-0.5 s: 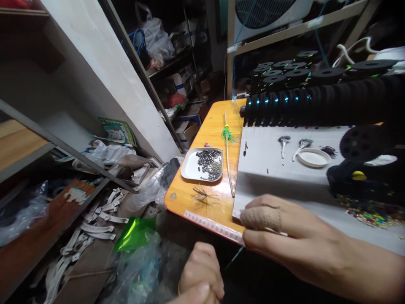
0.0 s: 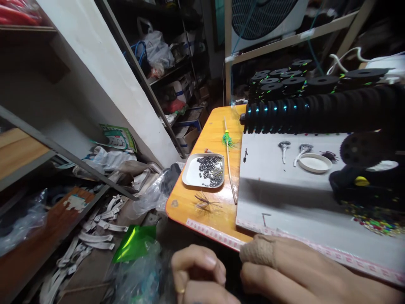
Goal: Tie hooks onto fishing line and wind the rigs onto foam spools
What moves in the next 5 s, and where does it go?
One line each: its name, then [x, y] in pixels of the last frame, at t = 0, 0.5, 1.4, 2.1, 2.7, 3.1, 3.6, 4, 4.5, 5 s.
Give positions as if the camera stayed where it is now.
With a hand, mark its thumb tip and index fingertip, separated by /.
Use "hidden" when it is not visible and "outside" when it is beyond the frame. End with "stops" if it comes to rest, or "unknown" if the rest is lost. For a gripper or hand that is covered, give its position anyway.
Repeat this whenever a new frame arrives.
gray bundle of line stoppers on wires: hidden [123, 212] [188, 183] [206, 241] [205, 243] [209, 234] [204, 255] [205, 242] [219, 259] [191, 268]
small black fishing rig with beads: hidden hidden hidden [256, 259] [256, 257] [256, 256] [255, 254] [258, 229] [261, 206] [263, 186]

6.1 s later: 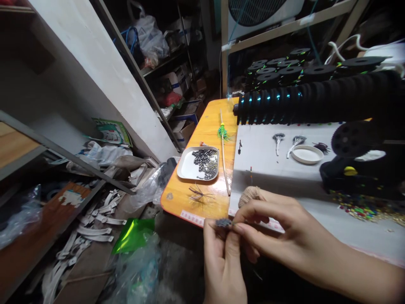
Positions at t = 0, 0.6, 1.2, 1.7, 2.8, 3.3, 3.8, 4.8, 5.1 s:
gray bundle of line stoppers on wires: [222, 224] [204, 224] [203, 226] [212, 226] [175, 241] [192, 225] [187, 230] [198, 200] [200, 195]
small black fishing rig with beads: [251, 175] [251, 175] [251, 175] [251, 175] [251, 175] [251, 175] [246, 174] [236, 172] [248, 148]
left hand: [230, 226]/[232, 225] [212, 227]/[224, 243] [211, 229]/[223, 245] [220, 230]/[231, 239] [197, 222]/[201, 217] [220, 229]/[223, 231] [211, 229]/[212, 225] [210, 203]/[205, 177] [203, 199]/[203, 199]
right hand: [239, 224]/[239, 236] [240, 225]/[233, 229] [240, 225]/[236, 229] [236, 221]/[231, 229] [253, 207]/[249, 221] [247, 226]/[238, 238] [268, 149]/[247, 149] [243, 231]/[235, 229] [249, 232]/[239, 238]

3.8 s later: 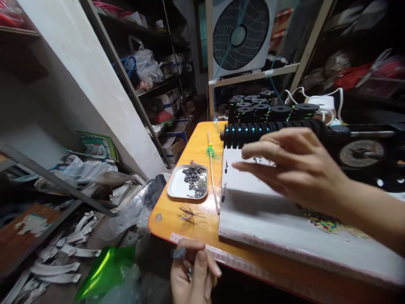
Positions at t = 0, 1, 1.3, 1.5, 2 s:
gray bundle of line stoppers on wires: [180, 253] [190, 221] [192, 215] [189, 232] [191, 259]
bunch of thin dark wires: [189, 215] [189, 215] [198, 220] [203, 230] [226, 272]
small black fishing rig with beads: [234, 193] [225, 192] [234, 171] stops
left hand: [204, 251]/[204, 247] [201, 223]/[196, 196] [194, 219]/[194, 219] [207, 234]/[204, 238] [218, 251]/[217, 254]
right hand: [249, 173]/[233, 172] [234, 251]/[226, 249] [239, 251]/[230, 259] [240, 244]/[232, 250] [244, 240]/[236, 244]

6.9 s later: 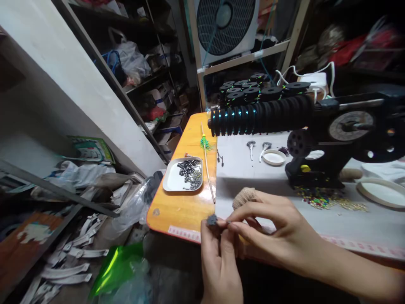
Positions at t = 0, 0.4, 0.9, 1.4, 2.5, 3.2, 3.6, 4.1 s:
gray bundle of line stoppers on wires: [213, 221] [200, 225] [208, 224] hidden [192, 198] [200, 219] stops
left hand: [226, 227]/[226, 224] [215, 229]/[219, 237] [223, 229]/[228, 237] [170, 246]/[175, 251] [216, 200]/[212, 205] [222, 224]/[224, 233] [223, 227]/[226, 234] [224, 227]/[225, 233]
right hand: [235, 221]/[230, 228] [239, 222]/[231, 222] [240, 228]/[228, 224] [246, 226]/[234, 226] [240, 215]/[235, 217] [240, 235]/[237, 232] stops

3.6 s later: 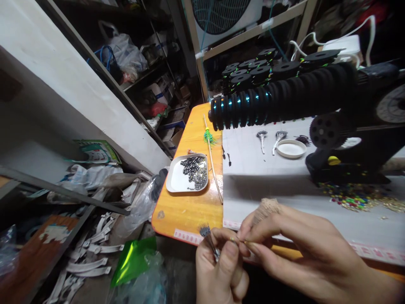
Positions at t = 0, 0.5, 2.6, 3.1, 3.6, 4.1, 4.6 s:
gray bundle of line stoppers on wires: [205, 231] [205, 232] hidden hidden [160, 236] [193, 146] [185, 222]
orange bundle of line stoppers on wires: [190, 152] [190, 152] [190, 152] [190, 152] [190, 152] [189, 172] [186, 200]
right hand: [255, 251]/[250, 250] [254, 250]/[248, 249] [232, 279]/[207, 265] [251, 177]/[223, 174] [233, 237]/[223, 252] [239, 226]/[235, 245] [230, 243]/[220, 261]

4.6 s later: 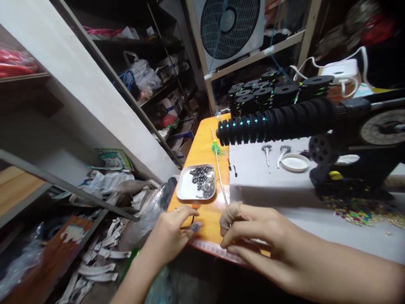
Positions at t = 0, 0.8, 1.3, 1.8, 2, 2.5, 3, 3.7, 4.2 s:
gray bundle of line stoppers on wires: [195, 227] [216, 258] [197, 258] [198, 258] [203, 260] [163, 265] [169, 248] [194, 227] [220, 242]
orange bundle of line stoppers on wires: [196, 207] [233, 244] [211, 245] [212, 245] [218, 246] [171, 254] [182, 235] [206, 222] [201, 223]
left hand: [192, 223]/[200, 217] [243, 244]/[238, 250] [224, 244]/[228, 262] [222, 243]/[226, 262] [226, 243]/[230, 259] [185, 247]/[192, 255] [191, 231]/[184, 237] [200, 226]/[198, 211] [259, 241]/[242, 222]
right hand: [235, 243]/[226, 257] [245, 242]/[242, 252] [247, 236]/[240, 243] [246, 240]/[239, 249] [243, 247]/[234, 250] [255, 242]/[239, 243] [253, 232]/[243, 237] [271, 200]/[266, 203] [250, 239]/[241, 226]

